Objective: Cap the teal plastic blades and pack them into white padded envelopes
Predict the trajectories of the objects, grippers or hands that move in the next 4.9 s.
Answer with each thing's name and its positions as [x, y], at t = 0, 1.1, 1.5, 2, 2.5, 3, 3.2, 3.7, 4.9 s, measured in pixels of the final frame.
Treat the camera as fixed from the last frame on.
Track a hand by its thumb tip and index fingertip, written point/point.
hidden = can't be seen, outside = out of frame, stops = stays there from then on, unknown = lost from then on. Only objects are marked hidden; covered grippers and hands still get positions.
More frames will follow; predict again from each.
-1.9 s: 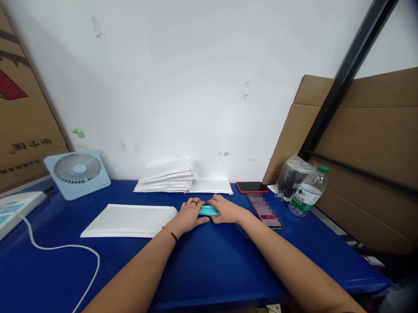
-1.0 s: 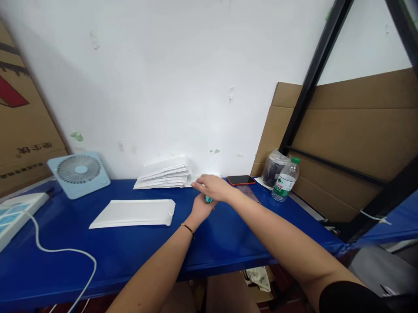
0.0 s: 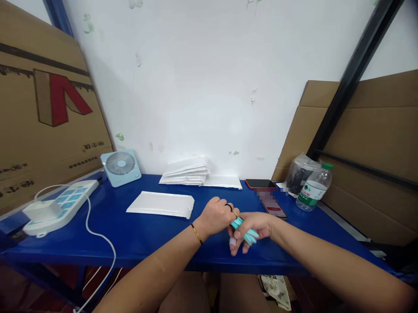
bundle of teal plastic blades: [239, 226] [249, 217] [252, 215] [242, 209] [236, 201] hidden hidden hidden hidden
white padded envelope: [161, 204] [173, 200] [197, 217] [200, 215] [212, 210] [219, 190] [221, 186] [211, 218] [192, 168]
left hand: [232, 213]/[230, 217] [170, 205]/[176, 197] [198, 216]/[205, 199] [200, 222]/[206, 198] [218, 216]/[221, 191] [224, 200]/[222, 177] [219, 198]/[225, 176] [215, 248]/[225, 216] [184, 178]/[184, 180]
right hand: [234, 241]/[234, 238] [250, 235]/[258, 234] [256, 234]/[263, 229] [252, 219]/[252, 215] [243, 203]/[236, 196] [241, 183]/[227, 171] [244, 183]/[240, 181] [236, 241]/[231, 242] [219, 164]/[218, 163]

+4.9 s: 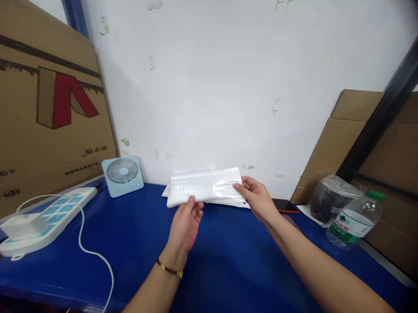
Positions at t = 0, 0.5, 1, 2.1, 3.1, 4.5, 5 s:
white padded envelope: [204, 187] [194, 171] stops
white padded envelope: [229, 202] [229, 202] [235, 195] [234, 218] [192, 204] [158, 233] [158, 231]
teal plastic blade: hidden hidden hidden hidden hidden [229, 219] [240, 221]
left hand: [193, 198]/[193, 200] [184, 184]/[181, 184] [193, 197]/[191, 197] [251, 206]/[229, 187] [193, 193]/[185, 184] [188, 245]/[191, 214] [234, 220]/[232, 220]
right hand: [239, 184]/[236, 182] [237, 196]/[233, 187] [256, 198]/[253, 197] [252, 233]/[242, 224] [251, 221]/[251, 232] [242, 225]/[243, 227] [248, 224]/[248, 224]

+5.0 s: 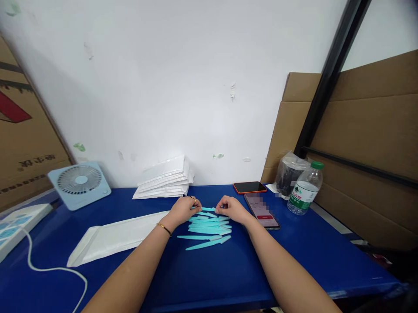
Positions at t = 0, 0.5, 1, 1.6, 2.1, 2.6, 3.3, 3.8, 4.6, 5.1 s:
teal plastic blade: [206, 210] [200, 203] [200, 207] [200, 207] [200, 207] [200, 207] hidden hidden hidden hidden
left hand: [202, 210]/[201, 210] [194, 204]/[194, 206] [198, 214]/[194, 214] [193, 217]/[190, 217] [201, 217]/[199, 215] [194, 211]/[191, 210] [196, 217]/[194, 215] [191, 215]/[190, 215] [198, 219]/[194, 216] [192, 216]/[190, 216]
right hand: [217, 211]/[217, 211] [222, 209]/[223, 210] [212, 215]/[216, 216] [212, 214]/[214, 216] [224, 212]/[225, 212] [226, 210]/[229, 208] [228, 216]/[229, 215] stops

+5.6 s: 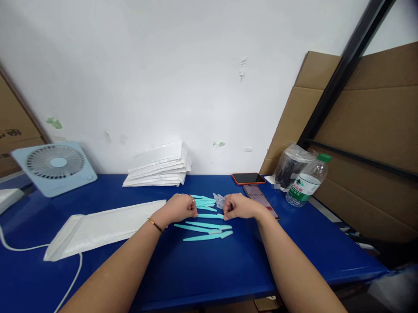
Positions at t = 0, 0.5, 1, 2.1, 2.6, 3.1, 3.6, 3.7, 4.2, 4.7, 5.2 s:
left hand: [196, 215]/[193, 215] [199, 224]/[196, 223] [196, 231]/[192, 225] [201, 212]/[199, 202] [209, 222]/[204, 209] [203, 207]/[199, 198] [205, 206]/[204, 195] [205, 205]/[204, 193] [207, 216]/[203, 208] [207, 217]/[204, 207] [202, 207]/[205, 203]
right hand: [226, 220]/[228, 218] [226, 230]/[228, 225] [224, 214]/[226, 213] [231, 211]/[232, 210] [221, 198]/[218, 198] [218, 196]/[218, 197] [215, 194]/[214, 195] [216, 192]/[216, 193] [221, 197]/[220, 200] [221, 202]/[221, 202] [223, 196]/[222, 197]

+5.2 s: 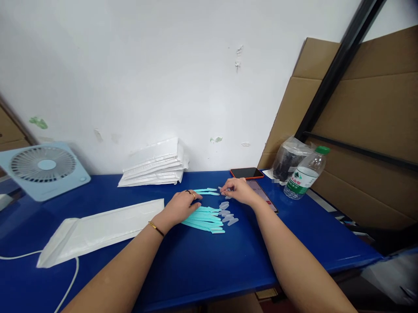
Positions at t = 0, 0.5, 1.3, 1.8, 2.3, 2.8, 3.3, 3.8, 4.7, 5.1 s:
left hand: [200, 204]/[203, 200] [192, 201]/[192, 203] [197, 197]/[196, 196] [198, 205]/[197, 205] [197, 203]/[197, 204] [199, 203]/[198, 204] [198, 210]/[195, 210] [198, 207]/[195, 208] [198, 210]/[198, 211] [198, 209]/[201, 208]
right hand: [222, 193]/[220, 194] [223, 197]/[221, 200] [216, 197]/[215, 198] [226, 206]/[225, 205] [226, 200]/[224, 203] [218, 204]/[217, 203] [224, 215]/[223, 211] [226, 206]/[224, 205] [218, 204]/[216, 202] [220, 206]/[220, 204]

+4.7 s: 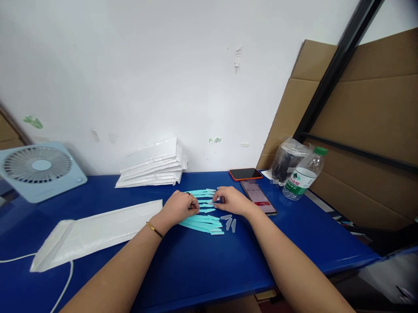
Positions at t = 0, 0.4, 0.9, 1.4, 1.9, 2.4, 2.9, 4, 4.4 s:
clear plastic blade cap: [226, 217] [226, 217] [226, 217] [225, 218] [217, 206] hidden hidden hidden hidden
clear plastic blade cap: [229, 223] [229, 223] [229, 223] [229, 223] [229, 223] [229, 223] [229, 223] [218, 207] [216, 205]
left hand: [197, 211]/[197, 212] [197, 210]/[200, 210] [199, 212]/[208, 207] [196, 211]/[197, 212] [196, 206]/[196, 209] [196, 203]/[195, 209] [198, 202]/[199, 207] [198, 209]/[196, 210] [200, 206]/[198, 208]
right hand: [217, 205]/[215, 203] [219, 207]/[219, 205] [219, 206]/[221, 205] [229, 220]/[228, 215] [220, 207]/[221, 206] [218, 208]/[218, 207] [216, 207]/[215, 206] [221, 209]/[220, 210] [217, 207]/[216, 209]

